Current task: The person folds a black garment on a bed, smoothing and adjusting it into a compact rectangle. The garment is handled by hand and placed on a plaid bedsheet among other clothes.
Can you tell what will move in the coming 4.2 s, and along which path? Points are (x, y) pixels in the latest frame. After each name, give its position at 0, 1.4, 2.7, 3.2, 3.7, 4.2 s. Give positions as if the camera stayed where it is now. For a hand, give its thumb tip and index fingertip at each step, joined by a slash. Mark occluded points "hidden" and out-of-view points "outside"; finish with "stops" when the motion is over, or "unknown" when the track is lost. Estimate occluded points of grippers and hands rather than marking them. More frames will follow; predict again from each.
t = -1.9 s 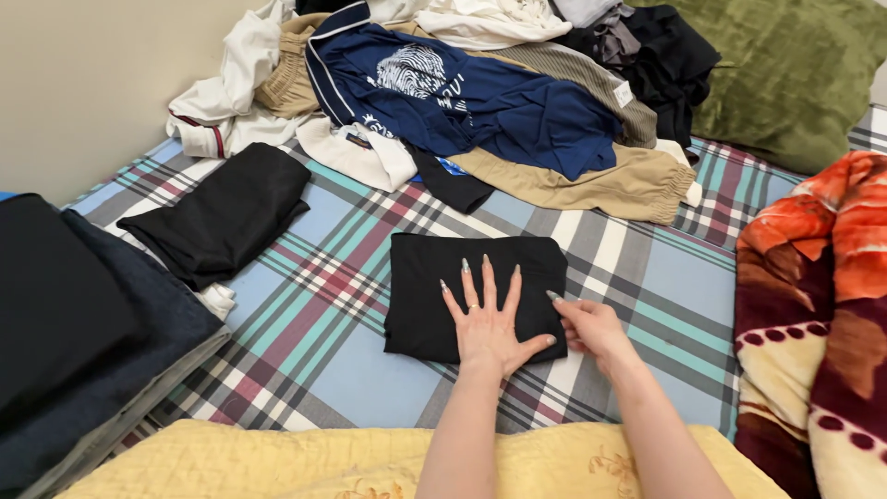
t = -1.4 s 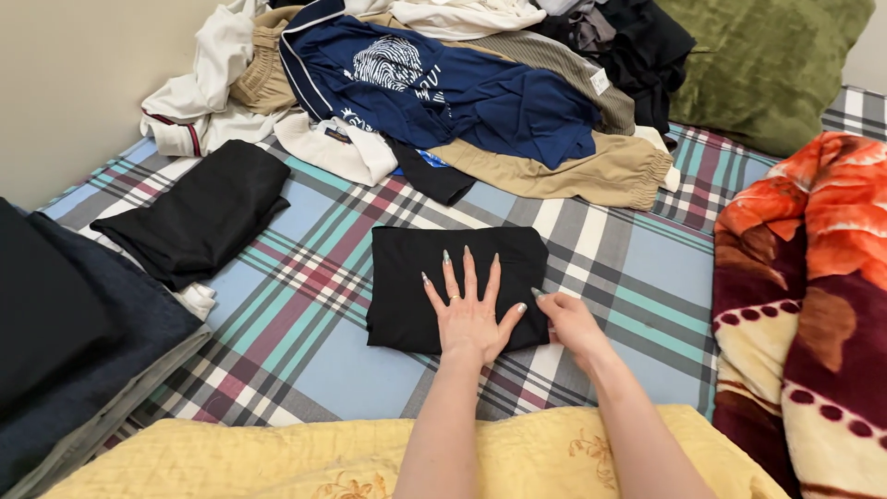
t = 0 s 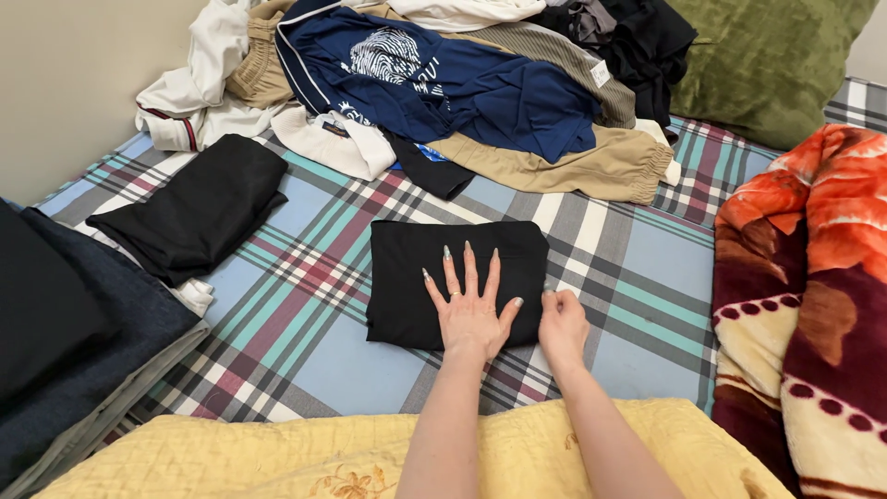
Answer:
black drawstring trousers: (457, 284) (460, 291) (467, 290) (462, 289) (468, 292) (479, 217)
left hand: (520, 298)/(496, 254) (433, 265)/(394, 245) (428, 266)/(391, 244) (424, 271)/(389, 248) (402, 279)/(361, 273) (387, 224)/(403, 228)
right hand: (548, 293)/(544, 305) (551, 265)/(560, 249) (552, 244)/(558, 232) (461, 271)/(465, 238) (511, 262)/(523, 260) (561, 242)/(553, 228)

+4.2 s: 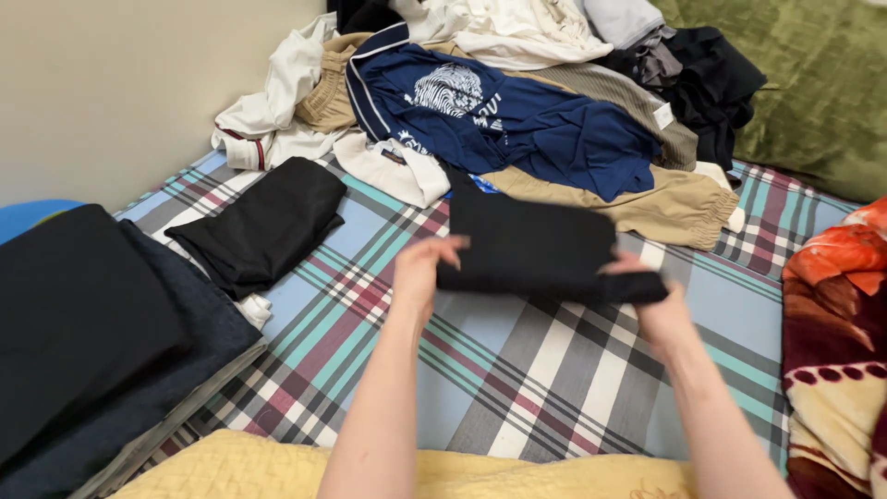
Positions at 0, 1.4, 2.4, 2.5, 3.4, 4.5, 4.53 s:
black drawstring trousers: (534, 252) (554, 317) (519, 369) (517, 371) (522, 369) (531, 359) (530, 359)
left hand: (441, 254)/(458, 259) (505, 249)/(498, 264) (591, 356)/(615, 309) (587, 335)/(593, 317) (592, 307)/(590, 295) (597, 436)/(590, 429) (594, 437)/(589, 430)
right hand: (617, 283)/(609, 269) (632, 294)/(618, 294) (628, 351)/(632, 347) (628, 350)/(630, 345) (616, 346)/(616, 356) (605, 397)/(614, 399) (606, 396)/(613, 397)

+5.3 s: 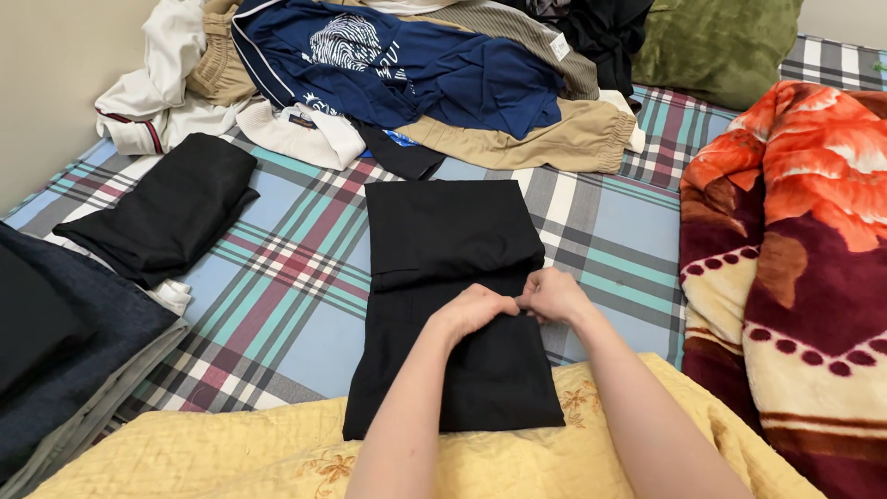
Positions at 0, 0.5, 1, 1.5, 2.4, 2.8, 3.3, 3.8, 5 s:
black drawstring trousers: (453, 301) (454, 308) (455, 325) (468, 366) (468, 342) (468, 354) (462, 321) (452, 327) (447, 315)
left hand: (522, 314)/(511, 318) (514, 358)/(495, 332) (549, 399)/(521, 380) outside/(425, 486) (420, 387)/(368, 350) outside/(388, 431) (531, 332)/(534, 326) (520, 312)/(523, 262) (503, 254)/(507, 222)
right hand: (514, 307)/(524, 307) (504, 316)/(513, 315) (502, 370)/(489, 362) (507, 458)/(493, 428) (508, 331)/(539, 317) (509, 448)/(510, 372) (569, 311)/(572, 304) (538, 274)/(554, 259) (514, 267)/(515, 239)

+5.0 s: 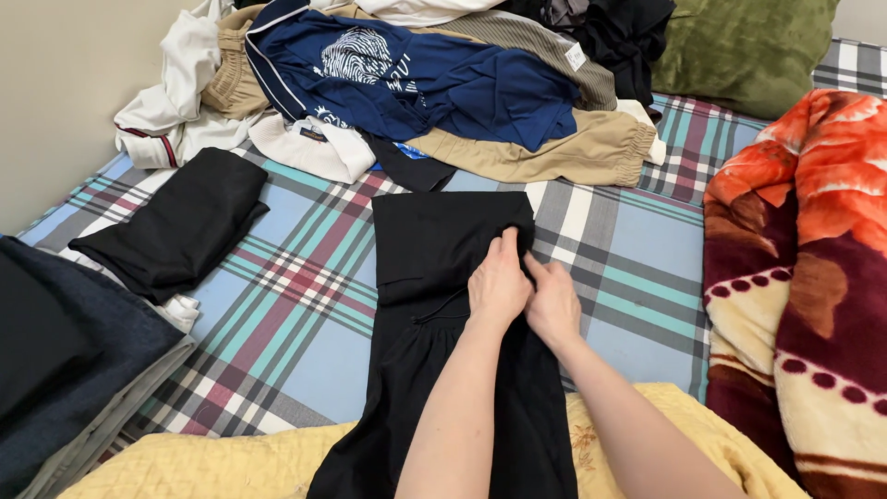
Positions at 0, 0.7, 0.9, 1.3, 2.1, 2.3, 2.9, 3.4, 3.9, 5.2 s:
black drawstring trousers: (455, 333) (455, 338) (454, 338) (455, 337) (454, 332) (454, 330) (461, 319) (476, 317) (468, 294) (449, 287)
left hand: (512, 271)/(516, 238) (505, 281)/(525, 251) (499, 292)/(523, 264) (492, 290)/(516, 262) (492, 290)/(509, 264) (490, 293)/(508, 266) (505, 297)/(502, 253) (433, 259)/(382, 240) (427, 240)/(378, 213) (510, 275)/(501, 246)
right hand: (524, 283)/(526, 255) (530, 298)/(521, 299) (539, 286)/(536, 280) (534, 293)/(537, 278) (526, 280)/(532, 283) (526, 283)/(533, 285) (526, 261)/(548, 270) (512, 259)/(536, 263) (485, 238)/(502, 230) (522, 220)/(528, 218)

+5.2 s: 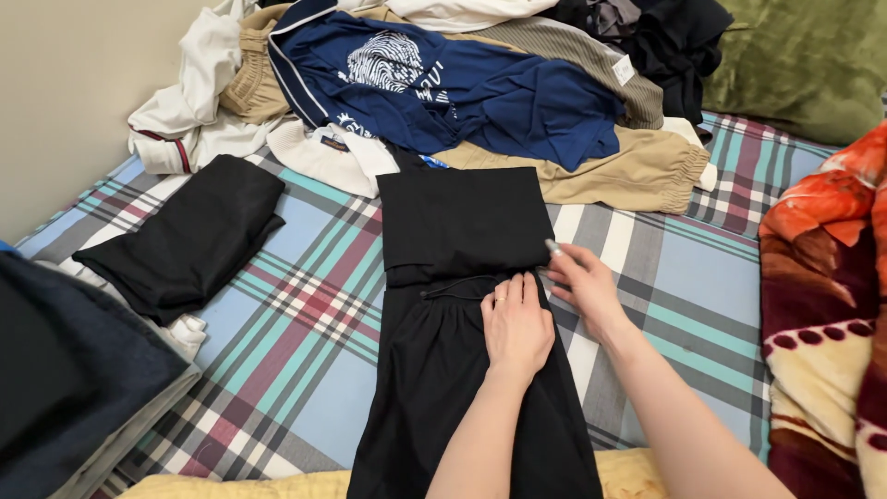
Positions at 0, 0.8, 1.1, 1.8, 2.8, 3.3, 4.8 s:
left hand: (538, 311)/(529, 277) (550, 314)/(539, 287) (540, 326)/(533, 318) (549, 376)/(540, 366) (537, 307)/(546, 279) (547, 343)/(534, 333) (547, 375)/(545, 344)
right hand: (554, 250)/(560, 247) (563, 265)/(559, 262) (542, 290)/(551, 291) (552, 325)/(555, 317) (562, 289)/(556, 292) (552, 326)/(560, 338) (552, 323)/(555, 308)

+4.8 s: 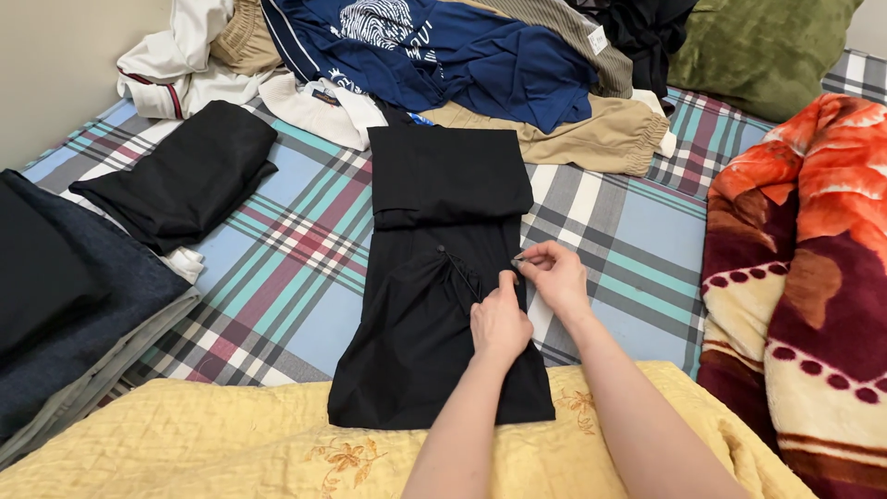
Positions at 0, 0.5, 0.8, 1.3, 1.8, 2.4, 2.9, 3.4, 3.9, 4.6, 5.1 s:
black drawstring trousers: (445, 277) (442, 276) (445, 274) (443, 285) (442, 267) (451, 269) (446, 259) (447, 257) (451, 260) (452, 259) (445, 264)
left hand: (515, 312)/(514, 286) (512, 314)/(508, 308) (506, 312)/(505, 309) (512, 321)/(511, 320) (501, 306)/(507, 316) (445, 312)/(446, 248) (454, 243)/(453, 222) (505, 316)/(501, 268) (531, 335)/(507, 277) (442, 302)/(440, 249) (442, 325)/(453, 227)
right hand: (521, 269)/(524, 257) (533, 255)/(525, 255) (523, 269)/(513, 277) (522, 241)/(514, 234) (514, 256)/(504, 255) (522, 286)/(511, 287) (518, 285)/(513, 292) (522, 274)/(514, 286) (530, 266)/(523, 265) (515, 282)/(522, 290) (507, 248)/(519, 243)

